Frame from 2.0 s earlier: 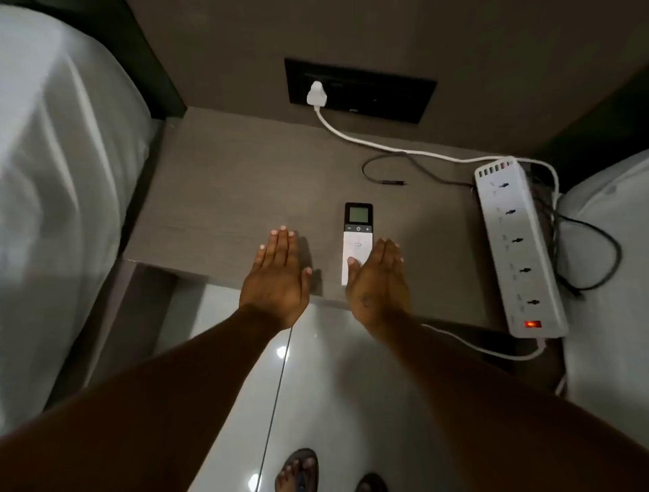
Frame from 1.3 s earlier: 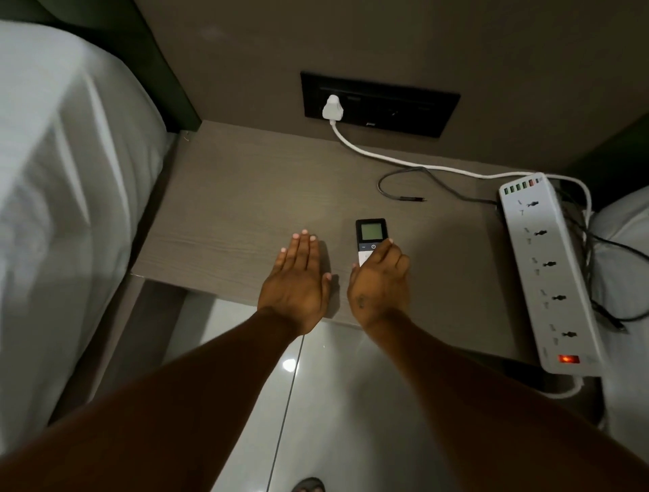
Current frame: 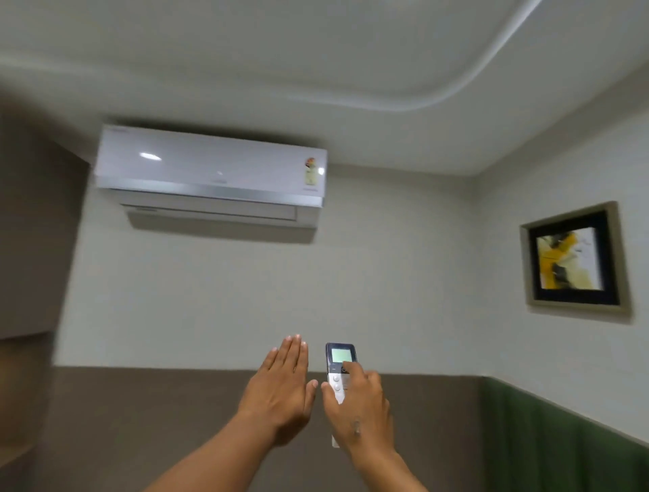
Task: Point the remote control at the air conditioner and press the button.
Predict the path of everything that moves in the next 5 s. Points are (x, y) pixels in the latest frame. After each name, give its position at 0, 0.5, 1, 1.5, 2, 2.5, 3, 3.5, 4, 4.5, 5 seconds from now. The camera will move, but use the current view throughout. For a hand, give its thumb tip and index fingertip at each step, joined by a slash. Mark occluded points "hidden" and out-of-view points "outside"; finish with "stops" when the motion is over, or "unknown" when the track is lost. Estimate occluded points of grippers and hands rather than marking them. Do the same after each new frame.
white and black remote control: (344, 387) (233, 345) (241, 320) (224, 319) (233, 316) (248, 314) (256, 308) stops
left hand: (316, 373)/(303, 334) (207, 334)/(199, 296) (196, 299)/(184, 259) (168, 300)/(157, 258) (169, 299)/(160, 256) (189, 299)/(179, 257) (198, 299)/(188, 258) stops
right hand: (323, 382)/(337, 368) (240, 318)/(233, 338) (241, 300)/(237, 312) (223, 297)/(219, 312) (234, 299)/(230, 310) (255, 298)/(247, 310) (261, 292)/(255, 303) (257, 291)/(253, 303) stops

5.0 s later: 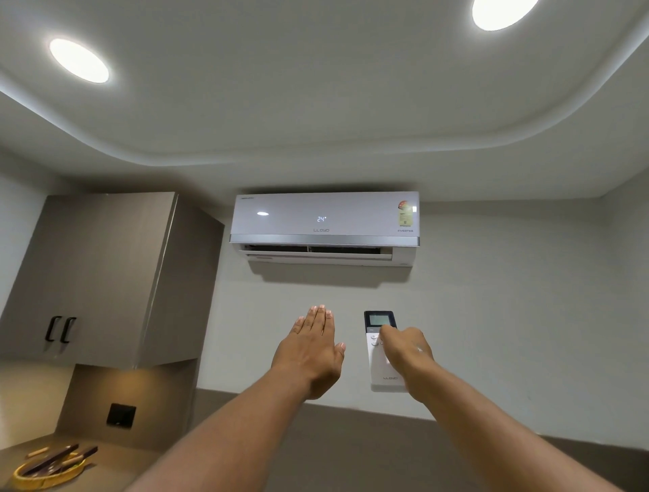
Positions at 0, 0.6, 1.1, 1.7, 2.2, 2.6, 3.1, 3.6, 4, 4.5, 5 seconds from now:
right hand: (389, 338)/(384, 347) (388, 339)/(383, 346) (390, 337)/(385, 344) (394, 337)/(389, 344) (395, 338)/(390, 344) (396, 339)/(391, 347) (395, 340)/(391, 347) (396, 342)/(391, 350) (394, 343)/(387, 350) (367, 337)/(379, 342) (364, 341)/(380, 339)

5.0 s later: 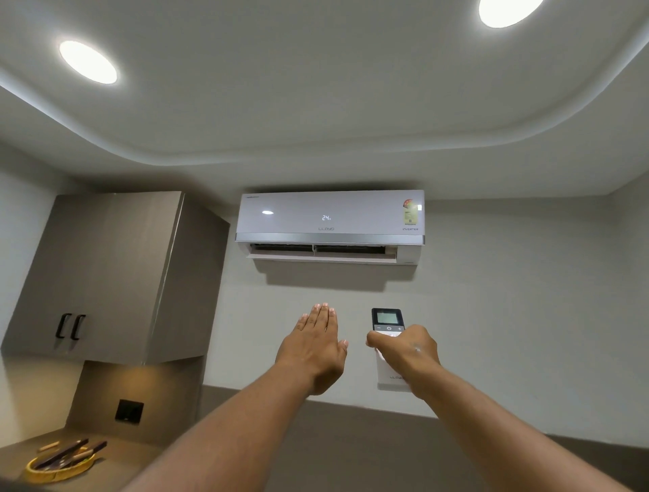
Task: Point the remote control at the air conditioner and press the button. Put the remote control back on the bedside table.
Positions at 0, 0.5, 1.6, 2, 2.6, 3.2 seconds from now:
white and black remote control: (391, 348) (523, 376) hidden hidden hidden hidden
left hand: (344, 337)/(332, 305) (477, 355)/(454, 323) unknown
right hand: (370, 337)/(386, 336) (504, 361)/(533, 360) unknown

